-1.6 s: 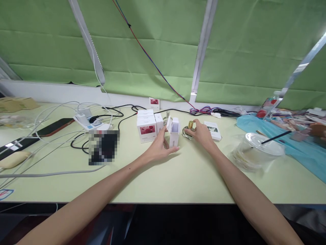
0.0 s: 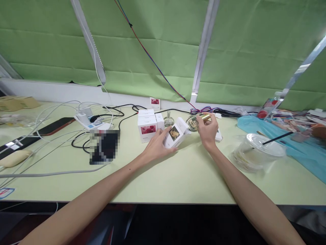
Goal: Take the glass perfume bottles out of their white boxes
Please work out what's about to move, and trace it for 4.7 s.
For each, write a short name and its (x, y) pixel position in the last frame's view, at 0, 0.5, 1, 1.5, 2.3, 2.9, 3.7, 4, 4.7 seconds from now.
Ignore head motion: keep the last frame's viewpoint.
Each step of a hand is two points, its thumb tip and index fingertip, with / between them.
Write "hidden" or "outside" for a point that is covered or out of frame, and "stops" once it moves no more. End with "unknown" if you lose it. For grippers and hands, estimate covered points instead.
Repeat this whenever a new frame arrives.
glass perfume bottle with gold cap: (197, 122) (197, 123) (193, 125) (193, 126) (192, 128) (191, 129) stops
left hand: (177, 150)/(172, 126) (177, 150)/(172, 126) (178, 150)/(172, 126) (178, 150)/(172, 132) stops
right hand: (199, 115)/(202, 114) (200, 115)/(202, 114) (192, 119)/(195, 118) (190, 119)/(194, 120) (188, 122)/(191, 121) (186, 123)/(190, 125) (190, 118)/(191, 126) (191, 119)/(191, 126) (191, 123)/(190, 127)

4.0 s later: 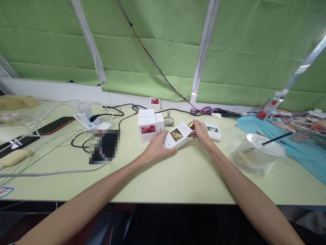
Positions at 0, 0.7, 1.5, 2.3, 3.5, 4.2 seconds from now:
right hand: (191, 119)/(191, 126) (191, 123)/(190, 126) (189, 121)/(188, 126) (190, 122)/(187, 127) (188, 127)/(187, 130) (184, 125)/(186, 131)

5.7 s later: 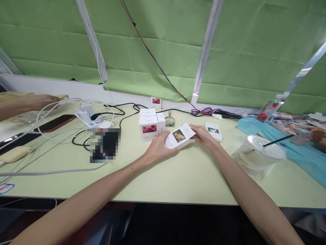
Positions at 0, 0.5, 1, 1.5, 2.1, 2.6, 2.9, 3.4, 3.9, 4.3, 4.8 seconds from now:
right hand: (186, 124)/(189, 131) (187, 124)/(188, 131) (186, 127)/(187, 130) (187, 128)/(187, 131) (187, 128)/(187, 132) (187, 131)/(187, 134) (187, 131)/(188, 134) (188, 135)/(189, 136) (191, 138)/(185, 137) stops

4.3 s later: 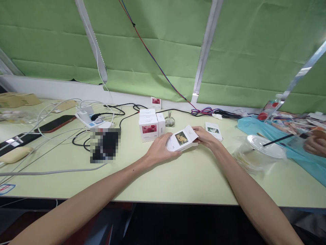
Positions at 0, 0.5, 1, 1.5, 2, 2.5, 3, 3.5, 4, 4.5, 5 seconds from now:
white perfume box with yellow flower picture: (182, 139) (182, 138) (181, 137) (181, 138) (181, 139) (182, 138) (182, 138) (180, 136) (179, 132) stops
left hand: (180, 152)/(175, 137) (180, 151)/(174, 137) (180, 150)/(174, 137) (179, 151)/(174, 136) (179, 151)/(174, 137) (179, 151)/(174, 137) (182, 153)/(176, 136) (181, 151)/(180, 134) (175, 142)/(173, 131) (171, 137)/(170, 126) (171, 137)/(170, 125)
right hand: (192, 137)/(186, 136) (191, 136)/(185, 135) (192, 137)/(185, 136) (188, 138)/(185, 138) (188, 138)/(186, 138) (190, 134)/(188, 133) (184, 132)/(183, 131) (185, 125)/(188, 129) (185, 121)/(187, 127) (193, 114)/(191, 125) (189, 117)/(190, 126)

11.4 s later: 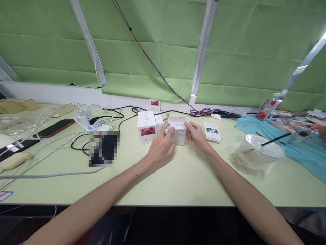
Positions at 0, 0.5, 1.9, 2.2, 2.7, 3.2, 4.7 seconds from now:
right hand: (183, 122)/(188, 129) (185, 123)/(185, 125) (185, 124)/(184, 123) (185, 125)/(183, 124) (187, 126)/(182, 126) stops

